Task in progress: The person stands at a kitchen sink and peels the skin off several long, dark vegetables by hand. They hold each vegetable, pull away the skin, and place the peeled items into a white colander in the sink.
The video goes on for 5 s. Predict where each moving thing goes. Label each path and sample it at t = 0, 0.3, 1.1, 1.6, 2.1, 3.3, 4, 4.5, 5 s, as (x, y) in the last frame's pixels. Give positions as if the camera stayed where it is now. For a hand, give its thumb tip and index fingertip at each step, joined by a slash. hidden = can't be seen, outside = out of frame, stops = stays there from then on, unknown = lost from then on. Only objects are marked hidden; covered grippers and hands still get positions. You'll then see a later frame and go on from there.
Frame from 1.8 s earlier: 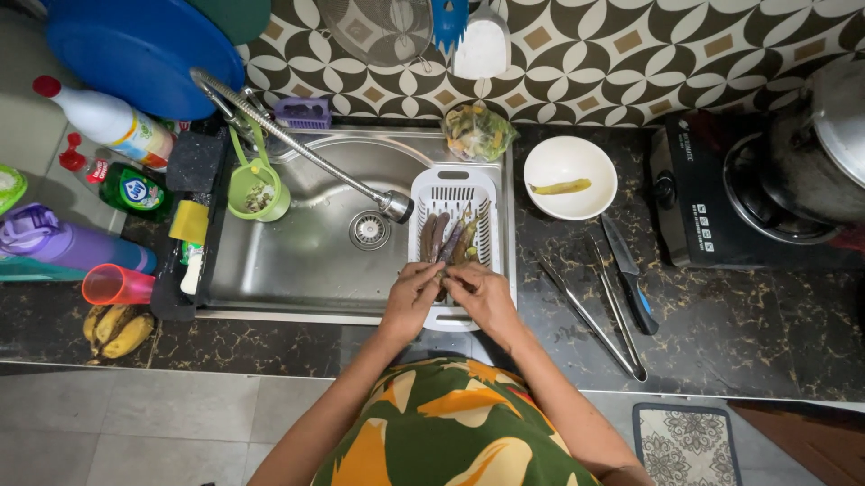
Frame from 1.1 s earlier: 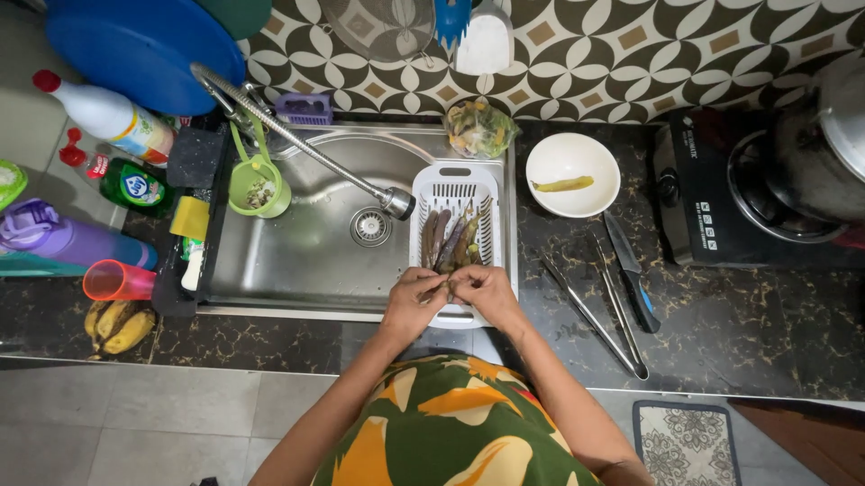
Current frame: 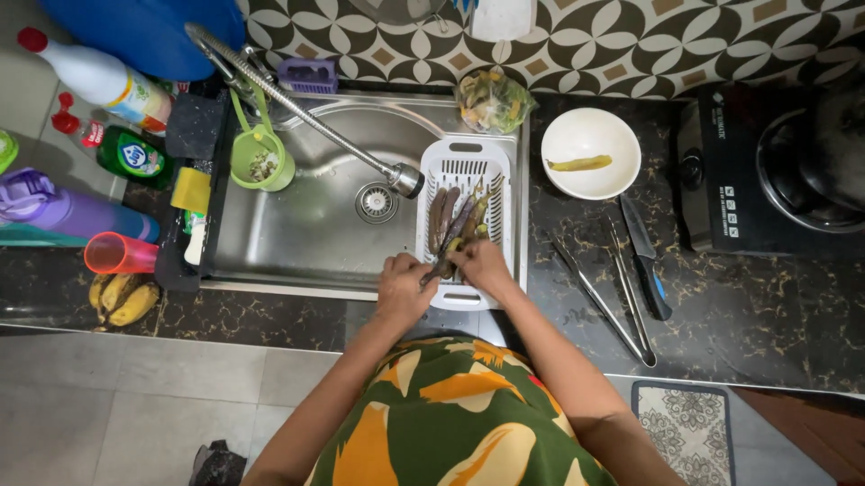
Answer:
long cooked eggplant: (441, 266) (446, 271) (455, 274) (456, 273) (467, 261) (464, 252) (443, 264) (442, 267) (438, 270)
left hand: (436, 280)/(429, 271) (439, 285)/(437, 276) (447, 293)/(445, 287) (449, 292)/(452, 285) (463, 267)/(463, 261) (453, 266)/(453, 254) (432, 268)/(435, 268) (430, 269)/(432, 271) (424, 270)/(427, 270)
right hand: (451, 255)/(461, 269) (447, 260)/(453, 266) (458, 270)/(465, 261) (457, 269)/(465, 263) (461, 274)/(460, 251) (499, 233)/(500, 220) (446, 274)/(440, 268) (448, 268)/(448, 271) (449, 276)/(441, 267)

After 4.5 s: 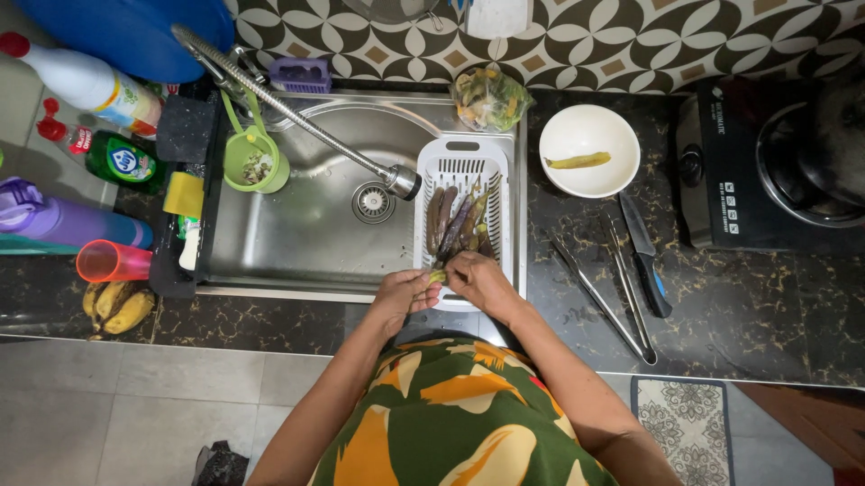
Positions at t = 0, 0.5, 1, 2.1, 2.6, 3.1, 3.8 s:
left hand: (428, 273)/(431, 275) (422, 274)/(425, 274) (421, 275)/(426, 278) (412, 290)/(415, 278) (410, 288)/(415, 278) (409, 288)/(414, 278) (401, 289)/(405, 277)
right hand: (447, 274)/(447, 276) (448, 281)/(440, 273) (446, 279)/(442, 281) (461, 264)/(453, 264) (439, 279)/(439, 281) (442, 275)/(445, 276) (483, 239)/(486, 239)

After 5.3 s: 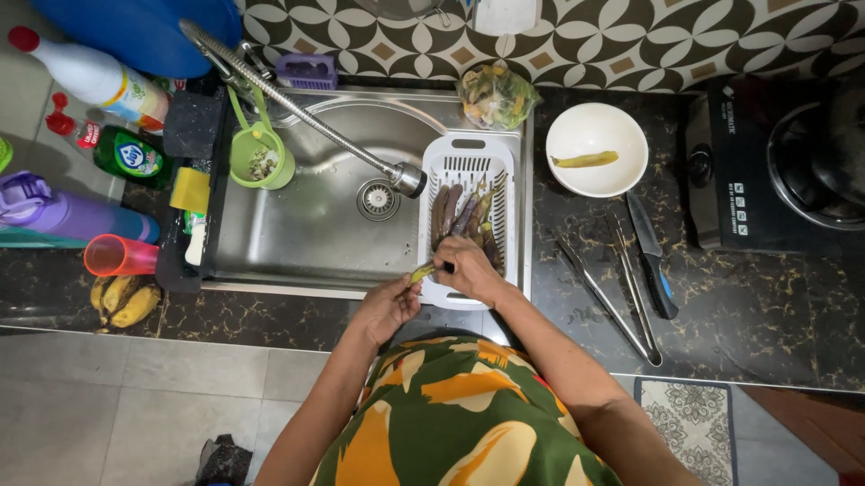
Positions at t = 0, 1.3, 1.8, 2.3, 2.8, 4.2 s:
left hand: (409, 276)/(412, 283) (402, 278)/(406, 284) (411, 280)/(409, 284) (417, 284)/(425, 274) (414, 287)/(429, 275) (404, 291)/(418, 282)
right hand: (434, 276)/(439, 268) (464, 251)/(463, 249) (491, 244)/(479, 237) (463, 257)/(458, 256) (443, 276)/(432, 271) (471, 252)/(480, 259)

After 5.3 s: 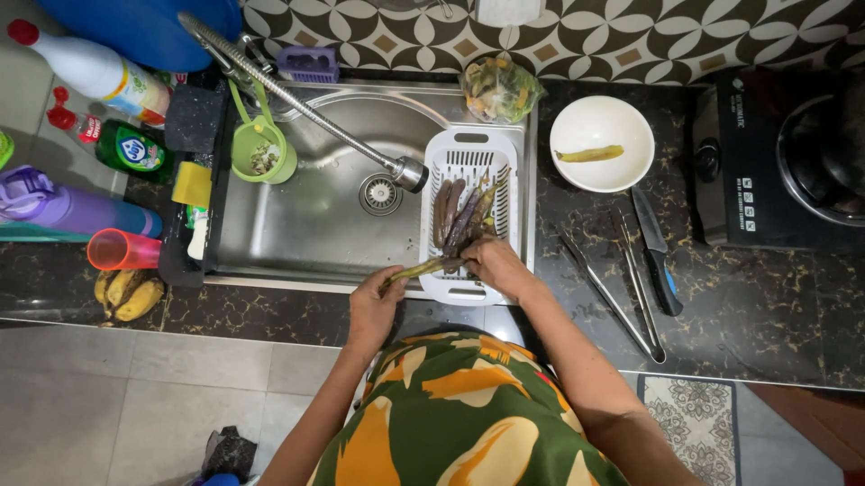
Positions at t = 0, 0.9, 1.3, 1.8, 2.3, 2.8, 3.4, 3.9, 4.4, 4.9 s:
long cooked eggplant: (424, 267) (424, 267) (422, 266) (422, 266) (424, 258) (460, 249) (461, 258) (452, 264) stops
left hand: (402, 277)/(400, 266) (401, 277)/(400, 263) (400, 274)/(400, 259) (401, 273)/(401, 260) (396, 261)/(397, 248) (460, 273)/(453, 257) (450, 286)/(448, 268) (449, 282)/(446, 265) stops
right hand: (467, 267)/(468, 270) (458, 267)/(474, 273) (458, 268)/(461, 267) (446, 270)/(475, 272) (459, 269)/(450, 264) (478, 273)/(474, 266) (486, 253)/(486, 251) (455, 276)/(452, 272) (467, 272)/(461, 267) (455, 277)/(455, 278)

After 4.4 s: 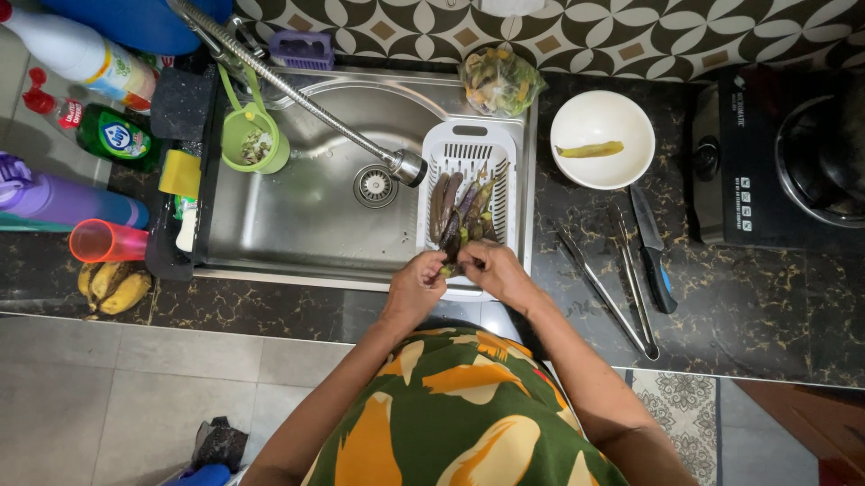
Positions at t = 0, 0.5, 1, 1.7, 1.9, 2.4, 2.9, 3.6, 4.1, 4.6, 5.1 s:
left hand: (444, 280)/(444, 257) (443, 280)/(445, 256) (442, 279)/(442, 255) (441, 283)/(444, 265) (444, 277)/(443, 264) (440, 267)/(440, 258) (439, 260)/(436, 253) (426, 256)/(423, 254) (433, 256)/(429, 255) (433, 259)/(429, 256) (424, 259)/(423, 256)
right hand: (466, 270)/(460, 265) (453, 275)/(453, 275) (451, 273)/(452, 276) (474, 263)/(464, 255) (466, 269)/(462, 261) (449, 274)/(449, 267) (451, 268)/(454, 264) (458, 263)/(457, 259) (445, 270)/(449, 263) (450, 269)/(446, 263) (465, 263)/(460, 253)

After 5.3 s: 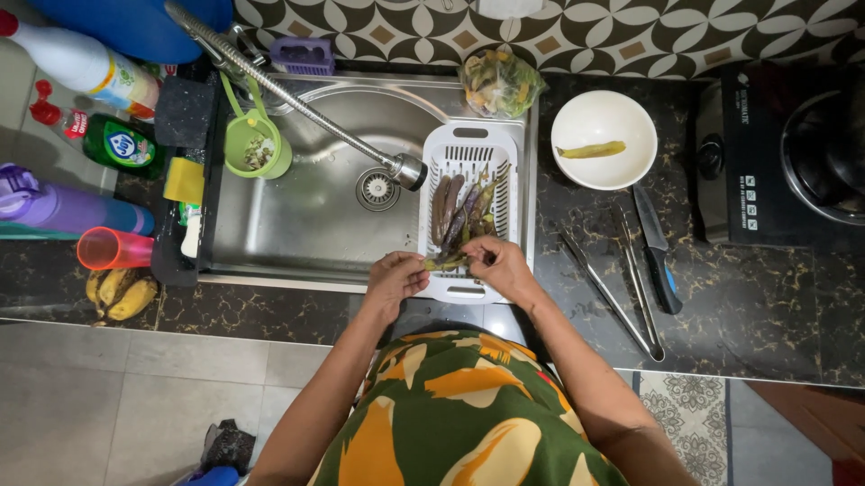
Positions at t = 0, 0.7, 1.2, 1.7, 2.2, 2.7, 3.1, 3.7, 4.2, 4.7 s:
long cooked eggplant: (445, 262) (438, 259) (443, 260) (426, 265) (427, 267) (430, 267) (432, 268) (434, 267) (440, 263) (441, 263)
left hand: (423, 264)/(422, 260) (400, 269)/(406, 263) (404, 265)/(409, 260) (420, 271)/(421, 258) (420, 272)/(425, 257) (423, 273)/(424, 257) (420, 273)/(422, 259) (426, 269)/(432, 262) (420, 271)/(422, 261) (420, 277)/(421, 252)
right hand: (470, 264)/(464, 255) (516, 226)/(512, 222) (520, 213)/(516, 208) (433, 269)/(427, 264) (431, 271)/(427, 263) (433, 269)/(434, 270) (443, 268)/(440, 261) (440, 269)/(435, 263) (463, 251)/(454, 246) (477, 254)/(465, 245)

